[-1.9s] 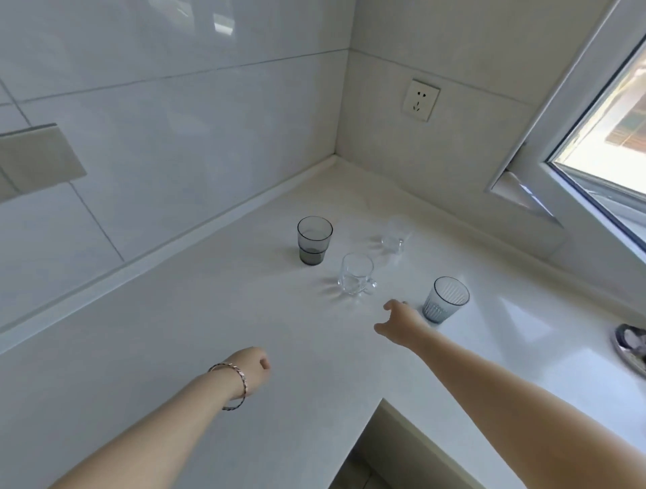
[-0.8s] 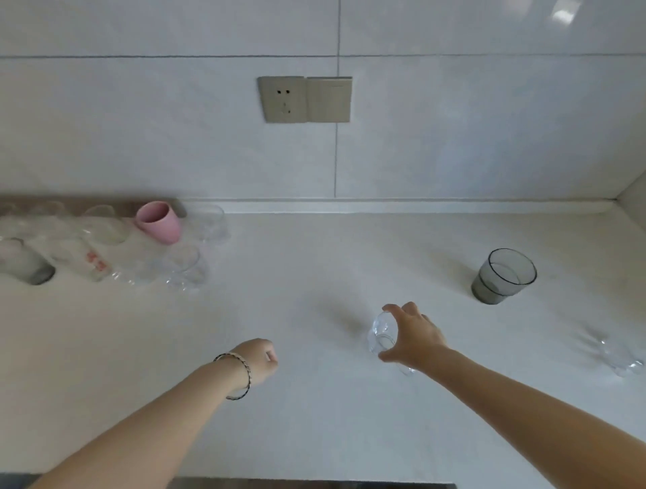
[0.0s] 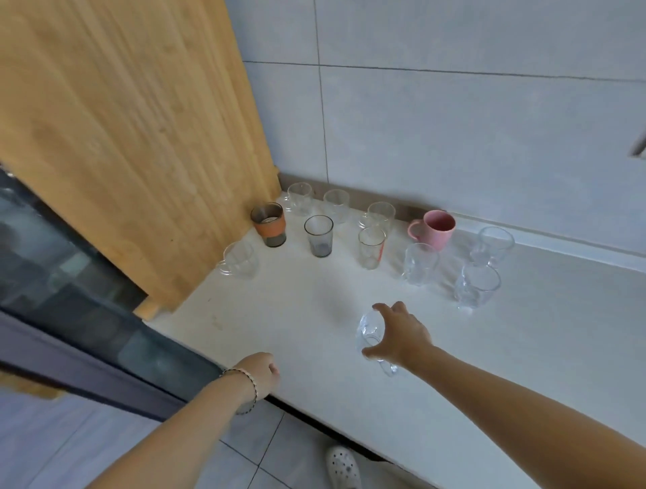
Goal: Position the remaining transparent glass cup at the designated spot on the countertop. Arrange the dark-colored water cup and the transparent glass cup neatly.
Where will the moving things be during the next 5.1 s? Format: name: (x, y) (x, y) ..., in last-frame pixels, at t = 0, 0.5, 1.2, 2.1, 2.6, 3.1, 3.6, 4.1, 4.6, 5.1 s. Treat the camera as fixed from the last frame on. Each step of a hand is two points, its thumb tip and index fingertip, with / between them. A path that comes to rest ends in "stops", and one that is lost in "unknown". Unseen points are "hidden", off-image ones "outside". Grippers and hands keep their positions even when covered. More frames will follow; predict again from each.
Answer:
clear patterned glass mug: (373, 336) (296, 266) (293, 270) stops
ribbed blue-gray tumbler: outside outside (442, 312) hidden hidden hidden hidden hidden hidden hidden
ribbed blue-gray tumbler: hidden hidden hidden outside outside outside (483, 370) (358, 293) (346, 286) (346, 286)
left hand: (270, 369)/(272, 378) (242, 306)/(243, 307) (290, 324)/(291, 329) outside outside outside (367, 366)/(371, 373) (298, 331)/(300, 338) (330, 334)/(333, 337) (530, 361)/(538, 368)
right hand: (362, 350)/(373, 303) (285, 277)/(299, 249) (374, 346)/(379, 335) outside outside outside (483, 388)/(479, 332) (353, 303)/(362, 269) (394, 339)/(401, 323) outside

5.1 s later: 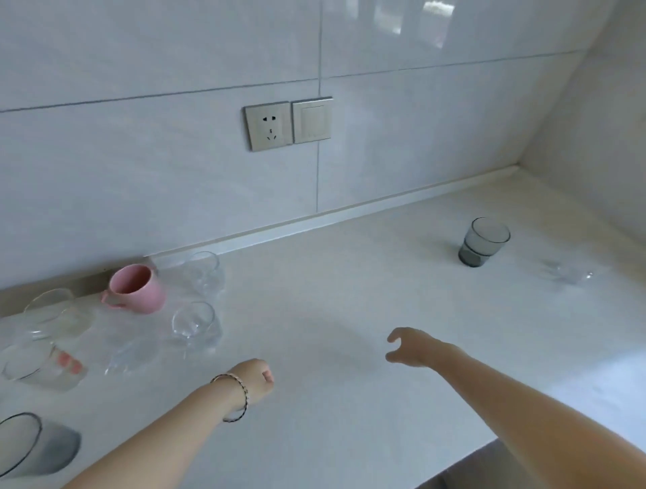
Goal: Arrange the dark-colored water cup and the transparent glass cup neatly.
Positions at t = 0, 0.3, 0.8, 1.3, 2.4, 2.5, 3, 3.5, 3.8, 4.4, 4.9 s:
large smoky gray tumbler: (482, 242) (482, 242) (482, 241) (416, 272) (133, 405) stops
clear glass mug: (579, 267) (579, 267) (579, 267) (579, 267) (579, 267) (579, 267) (579, 267) (579, 267) (581, 266) (523, 280) (339, 338)
left hand: (269, 376)/(272, 383) (378, 319)/(383, 324) (397, 308)/(401, 311) (318, 350)/(325, 354) outside (122, 485)/outside (321, 374)/(326, 380) (465, 322)/(477, 326) (467, 316)/(478, 319) (430, 335)/(438, 339) (272, 425)/(272, 427)
right hand: (388, 356)/(388, 338) (491, 292)/(487, 275) (476, 243)/(492, 217) (413, 279)/(411, 242) (128, 436)/(137, 359) (171, 418)/(177, 368) (423, 337)/(420, 329) (575, 279)/(574, 263) (584, 265)/(601, 242) (533, 292)/(525, 258) (350, 357)/(326, 312)

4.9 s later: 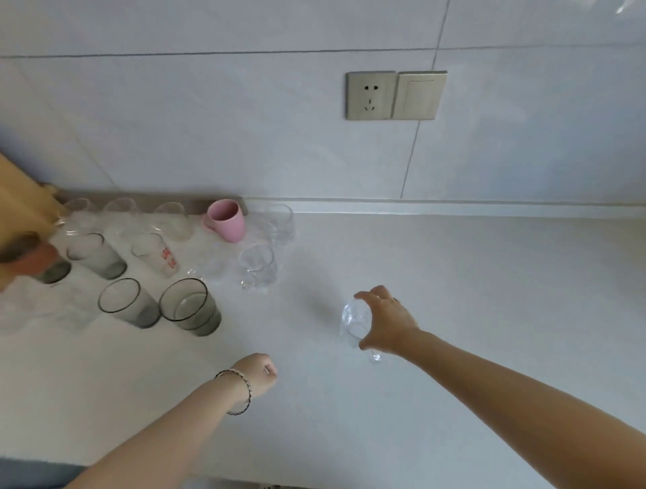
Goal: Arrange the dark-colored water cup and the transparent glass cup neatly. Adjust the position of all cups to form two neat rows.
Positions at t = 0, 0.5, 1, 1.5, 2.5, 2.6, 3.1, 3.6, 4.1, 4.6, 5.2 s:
clear glass mug: (358, 323) (257, 314) stops
small frosted glass mug: (122, 216) (122, 216) (122, 216) (122, 216) (116, 214) (113, 212) stops
yellowish clear glass mug: (173, 221) (173, 221) (173, 221) (173, 221) (173, 221) (173, 221) (173, 221) (173, 221) (178, 220) (160, 216) (166, 215)
pink ceramic mug: (226, 220) (226, 220) (226, 220) (226, 220) (226, 220) (226, 220) (226, 220) (226, 220) (220, 220) (190, 217) (203, 214)
left hand: (271, 369)/(273, 372) (143, 376)/(146, 386) (114, 368)/(121, 370) outside/(1, 251) (82, 214)/(79, 201) (84, 210)/(73, 204) (88, 211)/(75, 201) (93, 199)/(99, 179) (161, 229)/(181, 203) (155, 221)/(151, 195) (158, 219)/(153, 193)
right hand: (361, 344)/(354, 293) (246, 330)/(251, 286) (224, 309)/(235, 283) (84, 262)/(100, 250) (103, 224)/(123, 196) (100, 221)/(121, 195) (95, 219)/(117, 192) (126, 206)/(143, 191) (191, 218)/(228, 198) (176, 226)/(184, 193) (184, 212)/(212, 192)

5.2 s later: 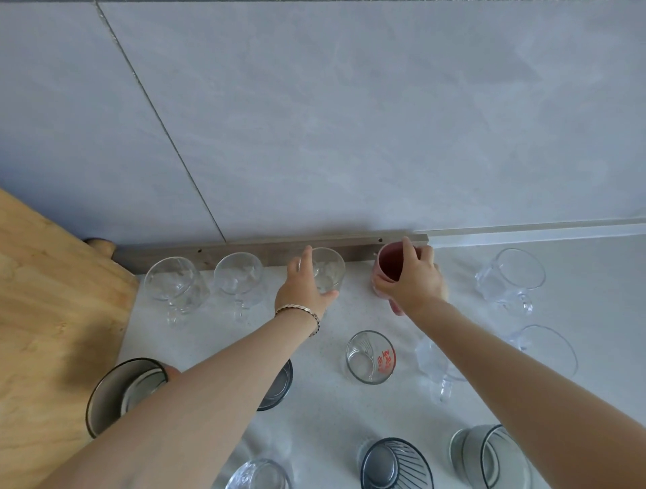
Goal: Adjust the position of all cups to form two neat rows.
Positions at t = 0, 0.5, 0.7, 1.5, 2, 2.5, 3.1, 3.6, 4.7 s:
clear glass mug: (511, 277) (511, 277) (511, 277) (458, 263) (463, 270) stops
dark tumbler with orange band: (129, 396) (129, 396) (129, 396) (129, 396) (129, 396) (142, 405) (148, 385) (144, 392) (144, 392)
ribbed gray tumbler: (276, 384) (276, 384) (276, 384) (276, 384) (276, 384) (261, 373) (227, 376) (231, 384) (231, 384)
clear glass with red print: (369, 357) (369, 357) (369, 357) (369, 357) (369, 357) (369, 357) (369, 357) (369, 357) (316, 363)
clear faceted glass mug: (441, 360) (441, 360) (441, 360) (441, 360) (441, 360) (441, 360) (441, 360) (441, 360) (399, 356)
left hand: (334, 288)/(306, 242) (344, 286)/(320, 257) (363, 288)/(361, 282) (326, 340)/(316, 329) (275, 378)/(280, 382) (157, 419)/(128, 364) (169, 411)/(116, 352) (250, 402)/(227, 332) (333, 388)/(309, 334)
right hand: (375, 274)/(405, 236) (407, 290)/(435, 249) (491, 288)/(500, 257) (448, 276)/(471, 246) (393, 337)/(386, 310) (236, 415)/(250, 337) (189, 399)/(242, 333) (310, 418)/(322, 373) (386, 378)/(409, 316)

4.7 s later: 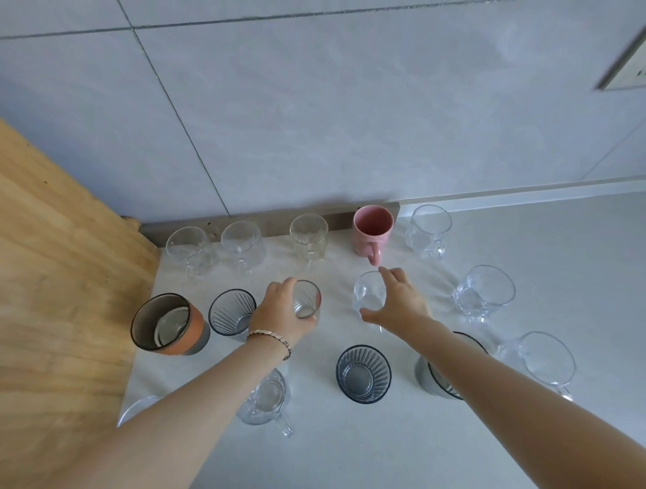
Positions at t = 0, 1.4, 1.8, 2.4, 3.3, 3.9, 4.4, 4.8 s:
clear patterned glass mug: (264, 398) (264, 398) (264, 398) (252, 426) (236, 403) stops
large smoky gray tumbler: (450, 367) (450, 367) (450, 367) (450, 367) (450, 367) (450, 367) (441, 377) (393, 387)
clear faceted glass mug: (483, 292) (442, 282) (446, 291) stops
wide clear glass mug: (144, 416) (144, 416) (147, 425) (150, 438) (161, 411) (156, 415) stops
ribbed blue-gray tumbler: (363, 374) (363, 374) (363, 374) (363, 374) (363, 374) (363, 374) (351, 375) (317, 395)
left hand: (315, 314)/(297, 277) (319, 311)/(295, 268) (189, 393)/(181, 360) (170, 455)/(132, 408) (187, 421)/(157, 381) (329, 422)/(313, 357) (365, 405)/(343, 354) (333, 426)/(309, 365)
right hand: (360, 309)/(380, 263) (419, 300)/(435, 257) (258, 401)/(265, 337) (224, 466)/(255, 379) (219, 439)/(250, 366) (385, 404)/(381, 380) (423, 397)/(458, 331) (370, 410)/(406, 338)

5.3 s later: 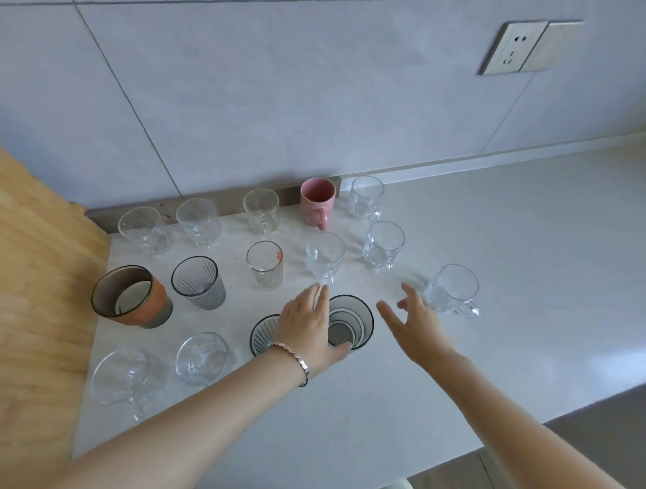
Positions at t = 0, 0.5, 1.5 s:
clear glass mug: (452, 289) (446, 291) (405, 304)
left hand: (351, 335)/(326, 277) (378, 325)/(352, 282) (376, 326)/(347, 284)
right hand: (378, 303)/(402, 281) (440, 304)/(447, 265) (392, 317)/(414, 274)

